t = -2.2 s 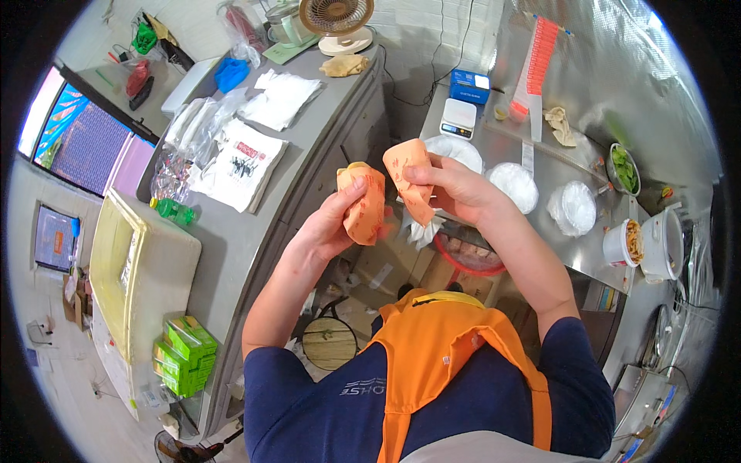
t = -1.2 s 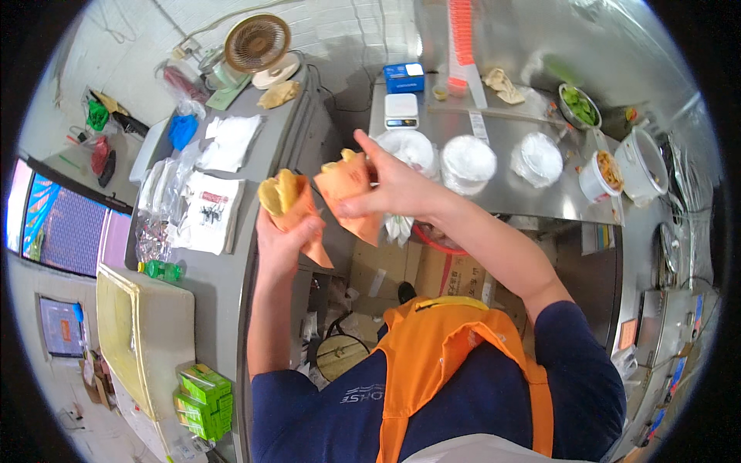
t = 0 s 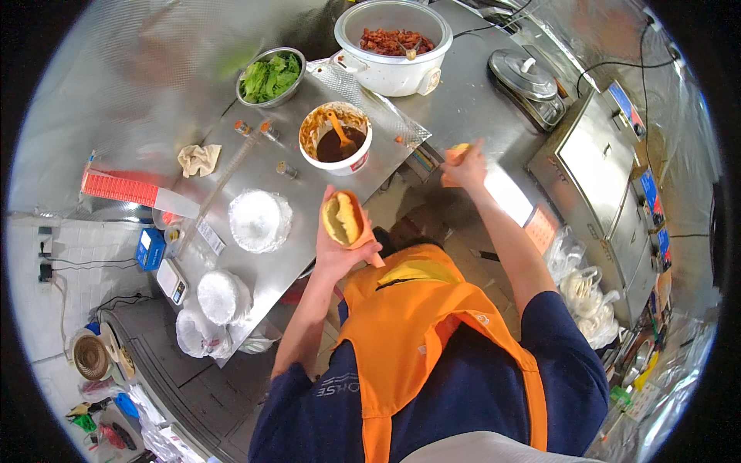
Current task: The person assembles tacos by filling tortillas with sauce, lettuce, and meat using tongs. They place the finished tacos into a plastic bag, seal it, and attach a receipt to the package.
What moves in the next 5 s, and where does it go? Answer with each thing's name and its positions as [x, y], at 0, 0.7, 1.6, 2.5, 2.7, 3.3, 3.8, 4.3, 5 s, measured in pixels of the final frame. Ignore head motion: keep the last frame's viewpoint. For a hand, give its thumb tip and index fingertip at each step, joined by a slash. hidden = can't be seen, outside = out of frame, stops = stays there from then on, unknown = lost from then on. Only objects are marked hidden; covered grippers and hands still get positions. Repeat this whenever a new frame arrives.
flatbread pocket in orange paper sleeve: [346, 221] [311, 182] [301, 187] [296, 189] [301, 185] [299, 160] [306, 138] [305, 142] [301, 176]
flatbread pocket in orange paper sleeve: [455, 162] [458, 128] stops
metal tongs: [410, 51] [410, 51] [397, 92] [360, 128] [356, 133] [381, 88] [359, 110] [344, 113] [353, 121]
orange-handled sauce brush: [340, 131] [340, 131] [340, 131] [333, 127] [331, 128] [338, 84] [323, 99] [307, 104] [325, 116]
left hand: [377, 247]/[332, 188] [348, 179]/[297, 168] [331, 189]/[299, 174] [324, 187]/[297, 178] [328, 184]/[301, 176] [323, 168]/[278, 152] [324, 149]/[284, 125] [327, 148]/[288, 133] [326, 178]/[288, 167]
right hand: [443, 164]/[485, 138] [366, 128]/[365, 122] [422, 94]/[428, 90] [377, 133]/[392, 129] [374, 142]/[389, 139] [415, 103]/[428, 115] [390, 128]/[403, 127] [374, 129]/[393, 129] [374, 130]/[392, 140]

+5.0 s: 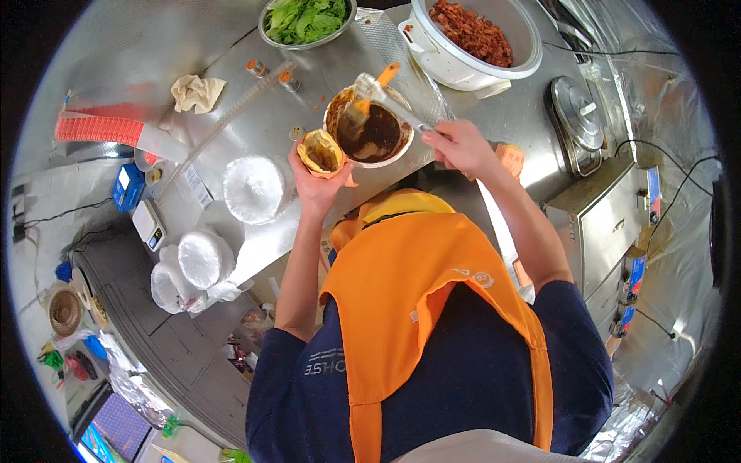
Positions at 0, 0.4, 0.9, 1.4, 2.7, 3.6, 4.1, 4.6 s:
flatbread pocket in orange paper sleeve: [321, 154] [342, 121] [347, 115] [306, 142] [288, 54] [293, 32] [289, 40] [283, 56]
metal tongs: [402, 111] [409, 107] [393, 115] [422, 61] [335, 42] outside [353, 12] outside
orange-handled sauce brush: [370, 94] [375, 74] [363, 84] [376, 119] stops
green lettuce leaf: hidden hidden hidden hidden outside [287, 10] [281, 15] [274, 39]
left hand: [350, 165]/[308, 138] [364, 138]/[321, 105] [369, 132]/[326, 99] [338, 150]/[285, 131] [324, 59]/[258, 53] [328, 36]/[259, 15] [322, 43]/[255, 23] [326, 61]/[267, 39]
right hand: [426, 136]/[439, 152] [442, 152]/[454, 160] [427, 149]/[441, 159] [439, 98]/[459, 106] [377, 77]/[373, 80] [424, 42]/[425, 45] [407, 43]/[407, 57] outside

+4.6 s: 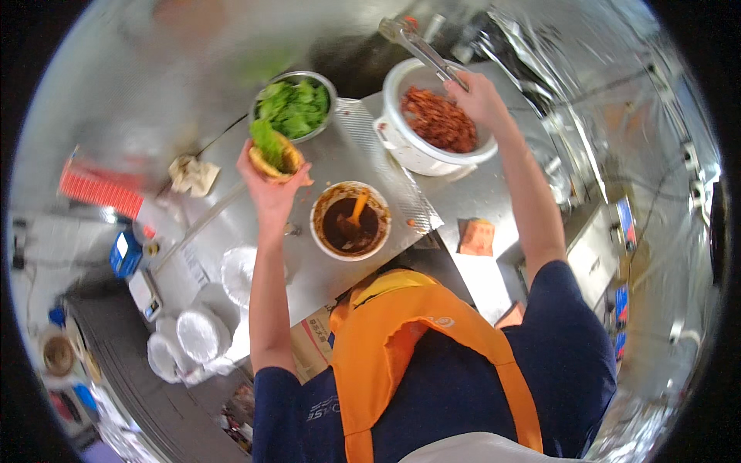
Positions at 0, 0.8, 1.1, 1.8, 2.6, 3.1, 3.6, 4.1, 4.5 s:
flatbread pocket in orange paper sleeve: [276, 159] [356, 155] [377, 146] [453, 100] [375, 83] [398, 95] [428, 97] [368, 116] [379, 142]
metal tongs: [424, 52] [427, 116] [438, 114] [501, 115] [453, 106] [478, 95] [481, 112] [459, 108] [447, 106]
green lettuce leaf: [267, 141] [349, 138] [368, 129] [450, 65] [371, 53] [392, 65] [425, 69] [364, 92] [371, 116]
portion of braised meat: hidden hidden [411, 108] [465, 89] [374, 80] [399, 92] [430, 93] [369, 115] [380, 139]
left hand: [313, 167]/[261, 140] [385, 171]/[341, 127] [405, 162]/[354, 117] [472, 120]/[421, 64] [408, 104]/[364, 59] [420, 112]/[371, 67] [448, 113]/[417, 72] [393, 131]/[352, 93] [400, 153]/[357, 116]
right hand: [446, 83]/[450, 87] [447, 132]/[454, 117] [461, 127]/[470, 128] [519, 150]/[516, 161] [468, 124]/[479, 124] [499, 124]/[497, 125] [506, 143]/[509, 125] [478, 128]/[484, 125] [468, 123]/[473, 122]

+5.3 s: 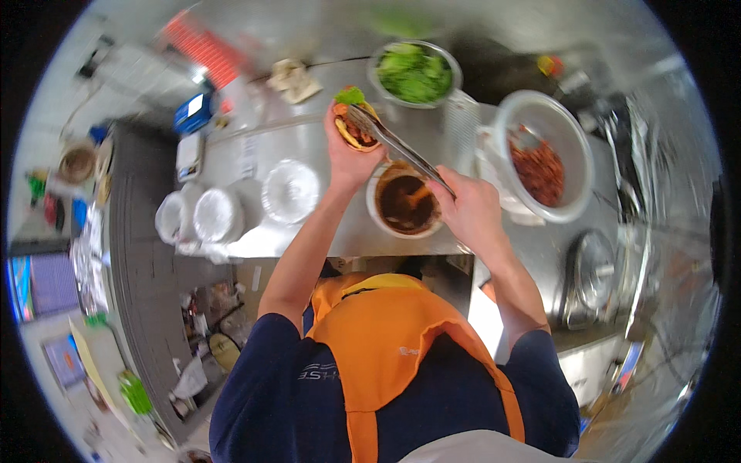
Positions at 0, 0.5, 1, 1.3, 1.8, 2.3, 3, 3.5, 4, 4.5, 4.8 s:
flatbread pocket in orange paper sleeve: [358, 126] [181, 150] [200, 143] [197, 142] [184, 149] [195, 145] [174, 138] [210, 140] [308, 166] [306, 170] [292, 168]
metal tongs: [401, 147] [191, 148] [200, 150] [205, 146] [210, 140] [212, 142] [179, 148] [229, 168] [337, 204] [347, 190] [342, 185]
green lettuce leaf: [350, 97] [176, 138] [200, 130] [195, 130] [188, 131] [194, 130] [171, 124] [208, 119] [303, 139] [315, 135] [302, 133]
portion of braised meat: [359, 127] [180, 149] hidden hidden hidden hidden [171, 139] [208, 141] [305, 168] [301, 169] [288, 169]
small clump of braised meat: [353, 113] [166, 135] [184, 132] [193, 131] [198, 126] [200, 129] [167, 132] [218, 130] [313, 153] [316, 152] [304, 148]
left hand: [387, 144]/[337, 100] [200, 156]/[176, 137] [209, 154]/[201, 128] [207, 157]/[193, 127] [188, 155]/[175, 128] [202, 161]/[192, 128] [192, 146]/[174, 124] [238, 150]/[209, 122] [336, 187]/[302, 136] [319, 203]/[314, 130] [310, 201]/[303, 127]
right hand: [430, 184]/[438, 174] [203, 166]/[211, 169] [204, 161]/[211, 164] [208, 160]/[214, 164] [212, 155]/[219, 161] [213, 156]/[220, 164] [182, 171]/[191, 161] [243, 196]/[247, 170] [361, 242]/[372, 206] [383, 233]/[383, 183] [379, 228]/[376, 177]

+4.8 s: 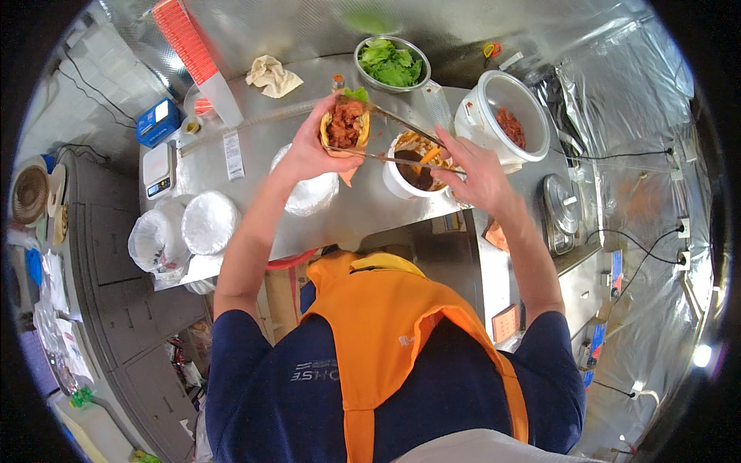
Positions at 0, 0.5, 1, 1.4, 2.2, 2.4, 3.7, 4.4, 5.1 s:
flatbread pocket in orange paper sleeve: [345, 128] [309, 153] [297, 166] [317, 162] stops
flatbread pocket in orange paper sleeve: [497, 235] [497, 235] [497, 235] [497, 235] [491, 227] [495, 223] [373, 189] [396, 158] [407, 148]
metal tongs: [397, 140] [354, 157] [355, 142] [432, 151] [573, 222] [570, 228] [434, 166] [485, 157] [466, 162]
orange-handled sauce brush: [427, 159] [427, 159] [427, 159] [427, 159] [427, 159] [427, 159] [421, 151] [456, 134] [425, 136]
green lettuce leaf: [355, 95] [301, 132] [290, 147] [316, 141] stops
portion of braised meat: [344, 128] [309, 155] [297, 166] [319, 160] stops
left hand: [358, 163]/[341, 95] [335, 171]/[291, 124] [316, 177]/[284, 145] [327, 178]/[304, 149] [493, 247]/[508, 211] [490, 239]/[495, 202] [391, 209]/[370, 178] [407, 181]/[385, 142] [406, 171]/[396, 123]
right hand: [435, 173]/[435, 126] [388, 192]/[390, 158] [374, 183]/[382, 152] [445, 194]/[458, 173] [564, 242]/[567, 244] [561, 248]/[563, 251] [438, 186]/[445, 195] [505, 197]/[498, 202] [485, 200]/[483, 192]

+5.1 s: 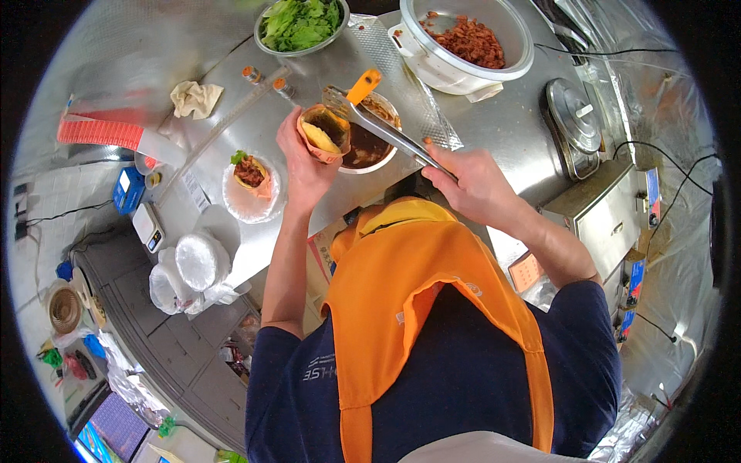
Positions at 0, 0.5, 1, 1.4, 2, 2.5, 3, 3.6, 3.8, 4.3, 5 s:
flatbread pocket in orange paper sleeve: [323, 132] [308, 170] [310, 174] [335, 135] [325, 131] [285, 156] [292, 143] [277, 100] [273, 56] [277, 6] outside
metal tongs: [388, 132] [386, 138] [405, 124] [399, 120] [361, 118] [395, 122] [324, 28] [321, 11] outside [340, 16] outside
orange-handled sauce brush: [351, 100] [354, 120] [363, 100] [366, 85] [333, 93] [363, 127] stops
green lettuce leaf: hidden hidden hidden hidden hidden hidden hidden [277, 15] [274, 1] outside outside
left hand: [339, 153]/[298, 110] [330, 179]/[294, 147] [338, 180]/[295, 149] [353, 150]/[309, 107] [349, 141]/[294, 109] [319, 162]/[269, 144] [339, 164]/[278, 140] [323, 117]/[265, 104] [317, 70]/[258, 66] [328, 16]/[253, 14] [378, 22]/outside
right hand: [427, 177]/[425, 163] [411, 158]/[417, 155] [422, 146]/[429, 160] [439, 174]/[434, 159] [415, 182]/[413, 156] [426, 146]/[434, 134] [344, 30]/[355, 31] [349, 17]/[352, 20] [348, 10]/[347, 12] [370, 49]/[369, 35] [496, 48]/[502, 29]

